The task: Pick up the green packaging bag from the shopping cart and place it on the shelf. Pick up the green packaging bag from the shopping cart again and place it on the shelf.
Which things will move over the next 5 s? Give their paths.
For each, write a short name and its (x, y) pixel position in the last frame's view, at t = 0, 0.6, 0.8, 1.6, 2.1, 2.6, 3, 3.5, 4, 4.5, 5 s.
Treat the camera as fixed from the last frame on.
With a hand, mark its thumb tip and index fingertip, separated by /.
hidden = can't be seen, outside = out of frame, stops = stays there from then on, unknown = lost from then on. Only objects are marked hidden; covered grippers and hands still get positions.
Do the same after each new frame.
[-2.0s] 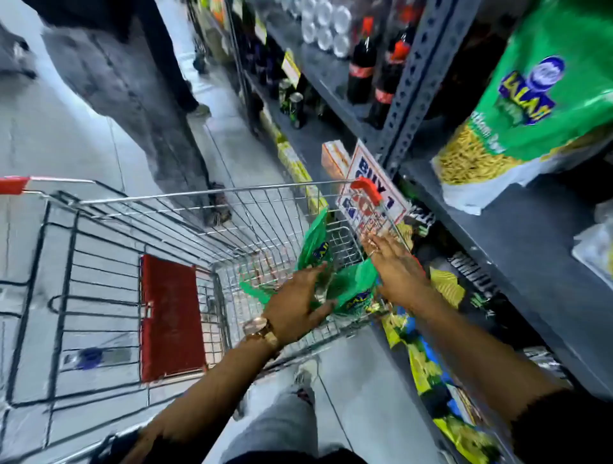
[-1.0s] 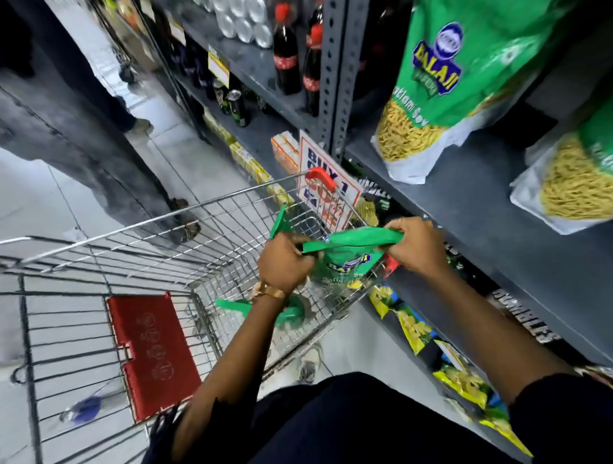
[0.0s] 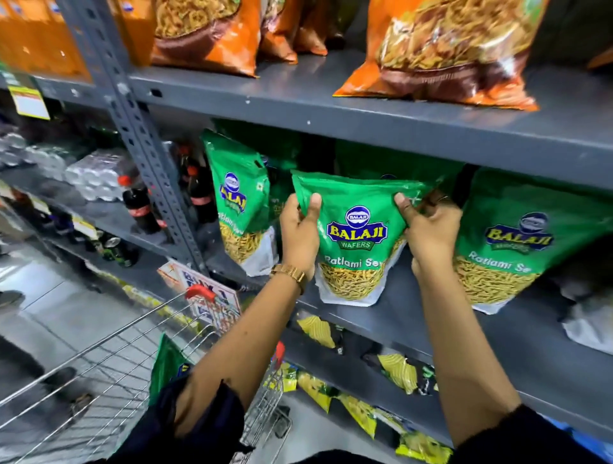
green Balaji Ratlami Sev bag: (355, 237) (352, 225) stops
green Balaji Ratlami Sev bag: outside outside outside outside (137, 460) (129, 378) (350, 320) (546, 326) (528, 287) (496, 257) (496, 257)
left hand: (316, 195)/(315, 193) (267, 244)/(271, 243) (205, 293)/(202, 291) outside outside (86, 370)/(54, 344) (290, 278)/(284, 262) (476, 240)/(487, 241) (474, 228)/(471, 225) (412, 319)/(401, 301) (179, 398)/(173, 393)
right hand: (392, 194)/(404, 198) (356, 249)/(374, 227) (258, 300)/(258, 286) outside/(194, 446) (203, 420)/(191, 416) (215, 323)/(226, 324) (415, 278)/(412, 275) outside (607, 281)/(612, 267) (505, 343)/(545, 307) (211, 372)/(216, 341)

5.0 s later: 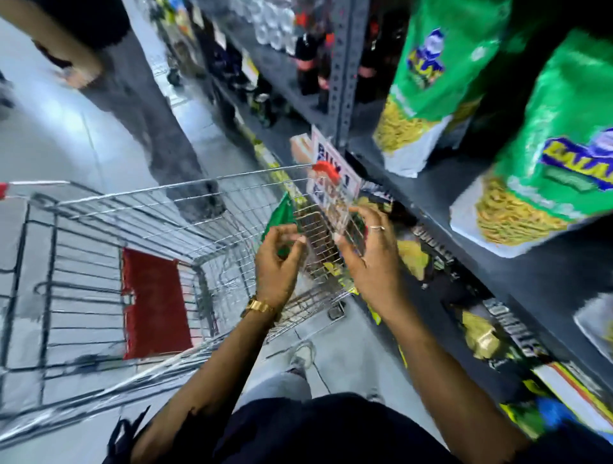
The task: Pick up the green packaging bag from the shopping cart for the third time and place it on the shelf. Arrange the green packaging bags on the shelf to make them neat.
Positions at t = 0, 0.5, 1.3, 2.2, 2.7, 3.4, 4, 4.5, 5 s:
green Balaji Ratlami Sev bag: (281, 217) (281, 217) (279, 240) (464, 187) outside outside outside outside outside
left hand: (302, 239)/(299, 233) (291, 267)/(268, 259) (266, 263)/(265, 258) (408, 176)/(407, 166) outside outside outside outside outside
right hand: (339, 232)/(350, 209) (310, 235)/(314, 221) (297, 241)/(296, 229) (491, 212)/(511, 201) outside outside outside unknown

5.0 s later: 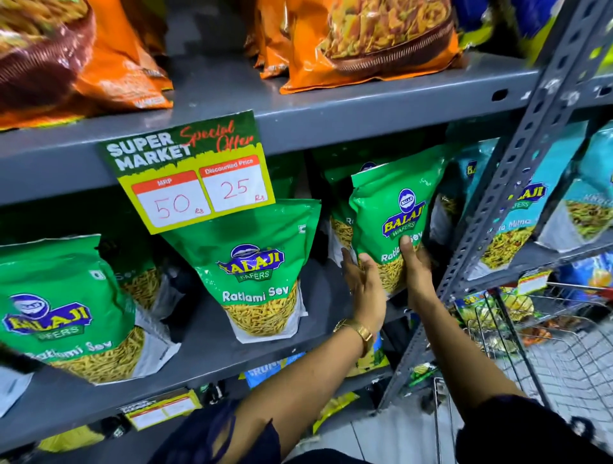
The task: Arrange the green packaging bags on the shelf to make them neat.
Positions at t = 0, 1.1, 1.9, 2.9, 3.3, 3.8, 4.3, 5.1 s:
green Balaji Ratlami Sev bag: (10, 387) (10, 387) (10, 387) (10, 387) (10, 387) (10, 387) (10, 387) outside
green Balaji Ratlami Sev bag: (62, 314) (62, 314) (62, 314) (62, 314) (71, 303) (103, 291) (108, 289) (119, 301)
green Balaji Ratlami Sev bag: (254, 268) (254, 268) (274, 256) stops
left hand: (363, 253)/(347, 245) (331, 331)/(334, 311) (245, 284)/(234, 266) (126, 363)/(143, 359) (11, 344)/(36, 333) (47, 335)/(86, 315) outside/(69, 316) outside
right hand: (396, 236)/(394, 230) (366, 296)/(380, 271) (296, 269)/(292, 256) (195, 347)/(205, 331) (89, 339)/(140, 298) (114, 316)/(126, 302) (121, 317)/(166, 289) outside/(26, 318)

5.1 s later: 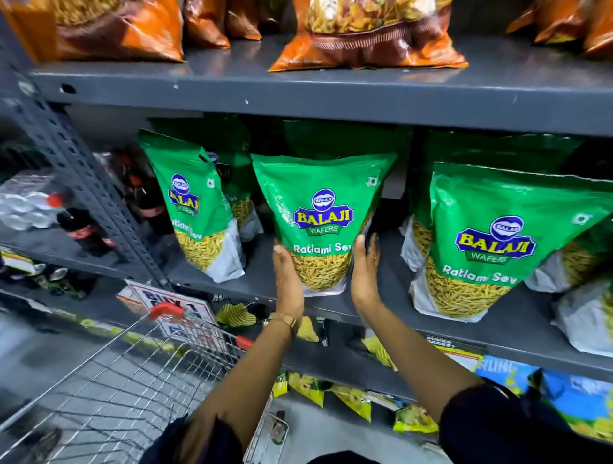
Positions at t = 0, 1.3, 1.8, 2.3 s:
green Balaji Ratlami Sev bag: (322, 220) (341, 218) stops
green Balaji Ratlami Sev bag: (194, 206) (194, 206) (197, 193) (188, 194)
left hand: (279, 246)/(277, 240) (207, 261)/(210, 246) (168, 216)/(188, 216) (168, 224)/(171, 224)
right hand: (358, 236)/(372, 231) (273, 315)/(286, 273) (200, 242)/(233, 231) (198, 231)/(234, 224)

